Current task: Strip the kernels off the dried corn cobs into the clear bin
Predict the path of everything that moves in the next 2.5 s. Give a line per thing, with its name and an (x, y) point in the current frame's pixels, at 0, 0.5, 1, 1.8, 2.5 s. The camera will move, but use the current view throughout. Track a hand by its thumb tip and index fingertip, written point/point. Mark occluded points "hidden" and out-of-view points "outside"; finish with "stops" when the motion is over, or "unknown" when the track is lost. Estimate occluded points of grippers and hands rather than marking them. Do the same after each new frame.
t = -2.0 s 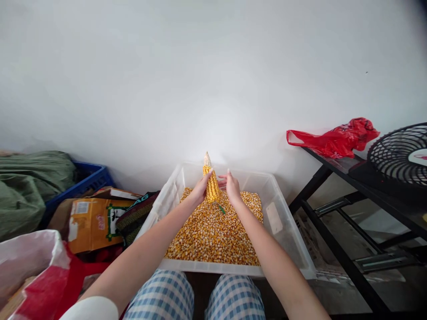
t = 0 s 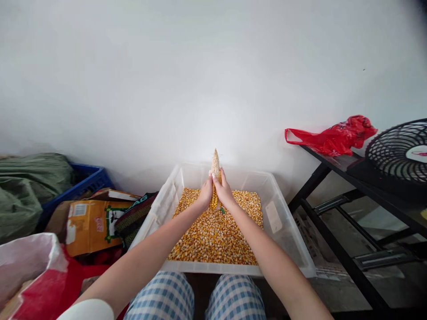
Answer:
partly shelled yellow corn cob: (216, 180) (215, 182) (210, 174) (200, 179) (200, 180)
left hand: (211, 175)/(220, 175) (212, 176)/(220, 177) (205, 169)/(212, 171) (199, 167)/(204, 171) (196, 165)/(203, 171)
right hand: (215, 176)/(222, 168) (219, 176)/(220, 170) (210, 179)/(208, 179) (204, 183)/(201, 184) (211, 179)/(201, 180)

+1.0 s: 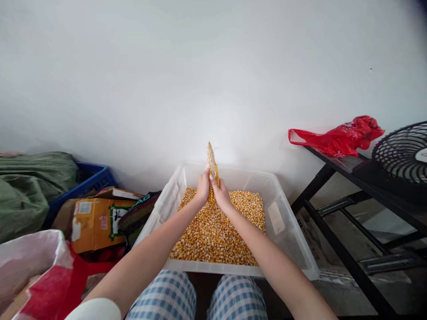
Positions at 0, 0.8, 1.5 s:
partly shelled yellow corn cob: (213, 173) (202, 179) (203, 180)
left hand: (208, 169)/(214, 171) (201, 166)/(207, 171) (199, 164)/(205, 171)
right hand: (213, 179)/(211, 179) (207, 183)/(203, 184) (213, 179)/(204, 179)

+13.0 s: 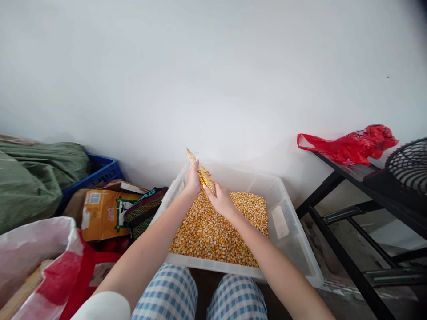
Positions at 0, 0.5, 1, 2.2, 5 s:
partly shelled yellow corn cob: (202, 175) (203, 177) (207, 174) (213, 180) (212, 185)
left hand: (198, 160)/(204, 166) (199, 160)/(205, 167) (206, 162)/(210, 168) (213, 166)/(219, 173) (212, 164)/(219, 171)
right hand: (208, 188)/(209, 186) (209, 188)/(210, 188) (211, 187)/(212, 186) (214, 184)/(214, 181) (218, 179)/(210, 180)

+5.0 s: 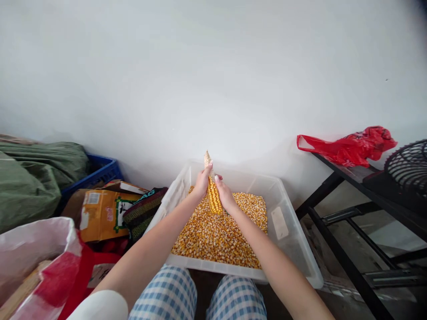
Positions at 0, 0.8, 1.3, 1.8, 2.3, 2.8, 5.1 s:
partly shelled yellow corn cob: (212, 186) (211, 186) (210, 186) (211, 185) (212, 187) (211, 187) (198, 179)
left hand: (212, 165)/(219, 172) (212, 167)/(220, 175) (212, 166)/(220, 174) (212, 166)/(220, 176) (213, 168)/(220, 177) (212, 166)/(219, 174) (189, 158)/(199, 167)
right hand: (218, 179)/(210, 181) (215, 185)/(209, 192) (216, 183)/(208, 187) (213, 184)/(210, 181) (215, 183)/(209, 184) (217, 181)/(209, 179) (212, 184)/(205, 189)

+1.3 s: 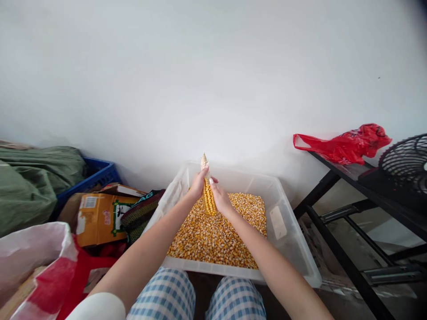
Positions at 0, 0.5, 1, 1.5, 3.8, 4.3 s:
partly shelled yellow corn cob: (207, 187) (208, 186) (209, 188) (208, 188) (195, 180) (196, 180)
left hand: (208, 167)/(217, 175) (208, 167)/(217, 177) (209, 169)/(217, 178) (209, 167)/(216, 175) (185, 159)/(196, 168) (185, 159)/(194, 168)

